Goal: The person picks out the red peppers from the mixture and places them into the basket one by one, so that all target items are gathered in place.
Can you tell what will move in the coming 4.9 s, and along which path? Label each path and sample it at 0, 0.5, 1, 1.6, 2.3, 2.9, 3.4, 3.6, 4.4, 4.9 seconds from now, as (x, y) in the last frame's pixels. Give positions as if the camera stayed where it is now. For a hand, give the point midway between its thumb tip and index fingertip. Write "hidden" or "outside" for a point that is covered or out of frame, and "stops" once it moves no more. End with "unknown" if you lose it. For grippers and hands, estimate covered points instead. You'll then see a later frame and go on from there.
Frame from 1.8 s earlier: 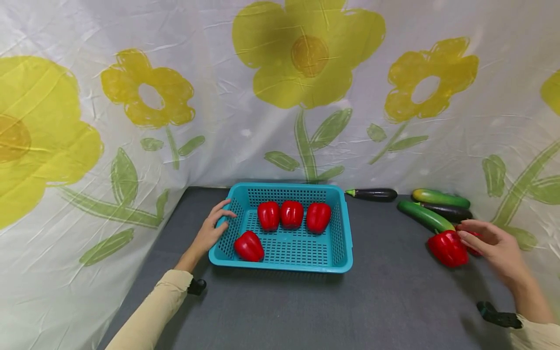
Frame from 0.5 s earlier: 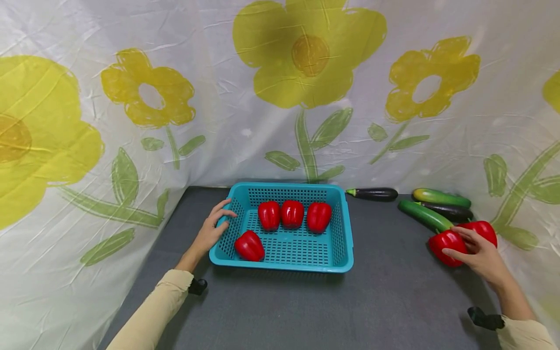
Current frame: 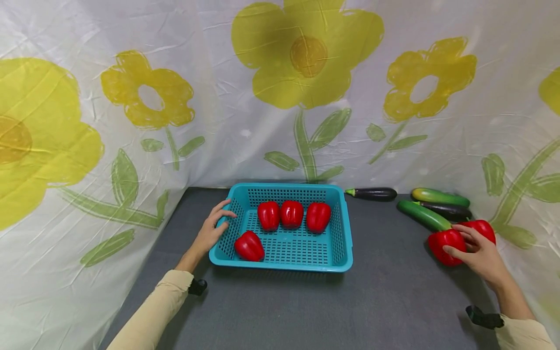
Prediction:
red bell pepper: (447, 247) (441, 240) (428, 235) (417, 231) (401, 222) (383, 211) (363, 205) (356, 205) (330, 209) (315, 209)
right hand: (436, 235) (432, 230) (423, 226) (410, 224) (393, 215) (376, 205) (358, 197) (351, 197) (325, 199) (307, 199)

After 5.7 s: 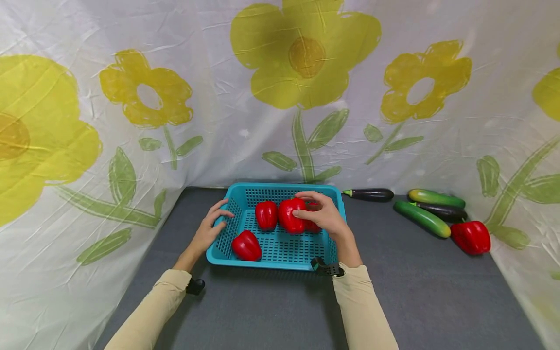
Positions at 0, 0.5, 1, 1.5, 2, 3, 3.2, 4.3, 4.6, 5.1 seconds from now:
red bell pepper: (293, 216) (287, 222) (283, 228) (288, 234) (293, 240) (293, 243) stops
right hand: (286, 204) (281, 211) (276, 217) (280, 223) (285, 228) (285, 231) (285, 229) (294, 218) (304, 214) (321, 208)

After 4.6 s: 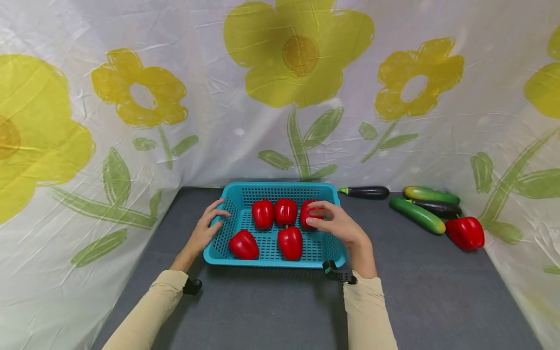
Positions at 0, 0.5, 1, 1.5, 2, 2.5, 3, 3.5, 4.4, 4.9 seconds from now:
right hand: (300, 213) (317, 207) (334, 209) (346, 213) (375, 221) (405, 226) (434, 225) (452, 218) (448, 220) unknown

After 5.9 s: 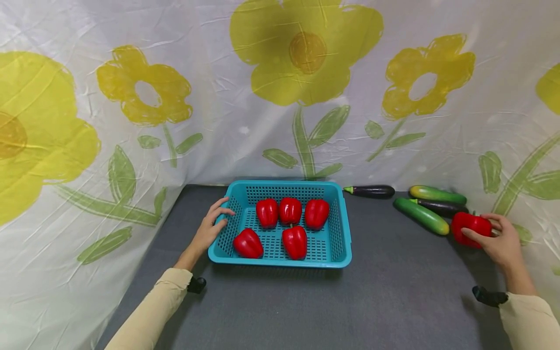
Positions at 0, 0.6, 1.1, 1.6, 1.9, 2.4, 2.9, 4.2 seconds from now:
red bell pepper: (471, 229) (461, 216) (448, 214) (433, 214) (423, 212) (403, 211) (378, 208) (332, 219)
right hand: (456, 222) (451, 210) (437, 211) (423, 210) (414, 209) (396, 206) (372, 201) (326, 213)

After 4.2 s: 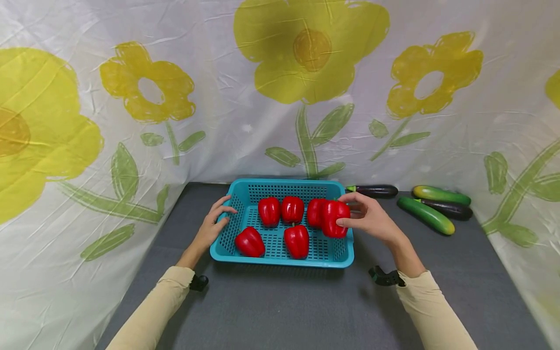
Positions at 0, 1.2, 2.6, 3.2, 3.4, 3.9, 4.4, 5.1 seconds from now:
red bell pepper: (335, 219) (327, 232) (321, 243) stops
right hand: (328, 212) (320, 224) (320, 214) (301, 208) (292, 205) (270, 204) (251, 210) (237, 222)

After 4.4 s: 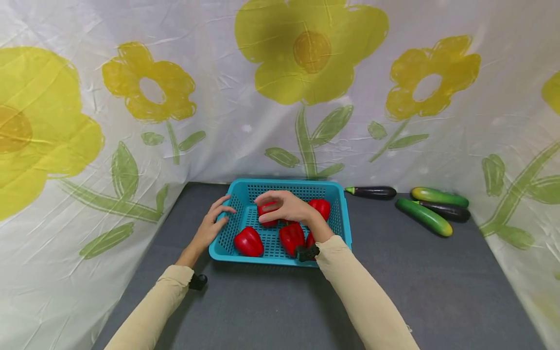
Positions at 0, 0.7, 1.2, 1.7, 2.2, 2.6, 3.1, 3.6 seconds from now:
right hand: (250, 209) (236, 221) (237, 229) (237, 231) (245, 231) (250, 230) (250, 232) unknown

